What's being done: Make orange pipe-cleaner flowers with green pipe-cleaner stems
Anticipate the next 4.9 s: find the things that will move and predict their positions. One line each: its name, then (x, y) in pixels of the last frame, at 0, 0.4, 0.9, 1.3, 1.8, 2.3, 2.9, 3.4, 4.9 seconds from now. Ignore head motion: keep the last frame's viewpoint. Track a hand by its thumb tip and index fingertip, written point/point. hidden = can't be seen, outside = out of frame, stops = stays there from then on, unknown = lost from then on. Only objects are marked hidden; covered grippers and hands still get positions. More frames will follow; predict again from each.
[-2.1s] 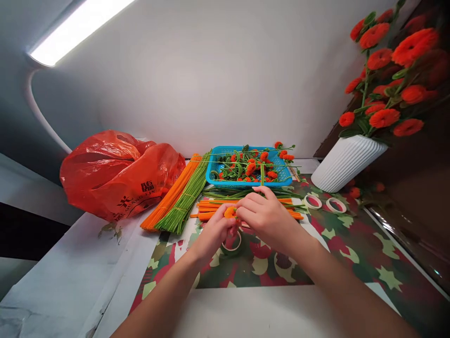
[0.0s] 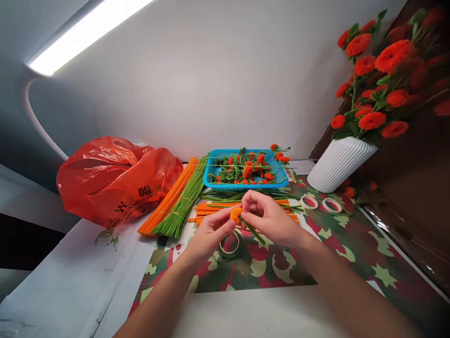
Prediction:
orange pipe-cleaner flower with green stem: (236, 216) (238, 226) (236, 215) (236, 216) (235, 217) (231, 214) (230, 207) stops
left hand: (236, 221)/(244, 215) (238, 234)/(240, 214) (235, 217)/(241, 211) (237, 222)/(239, 210) (229, 222)/(229, 203) (232, 224)/(227, 209) (226, 213)/(223, 208) (230, 212)/(227, 209) (226, 209)/(226, 204)
right hand: (238, 215)/(246, 212) (237, 220)/(248, 215) (243, 221)/(243, 223) (238, 220)/(244, 218) (240, 217)/(242, 212) (235, 227)/(240, 218) (233, 212)/(236, 208) (231, 211)/(231, 209) (234, 217)/(229, 202)

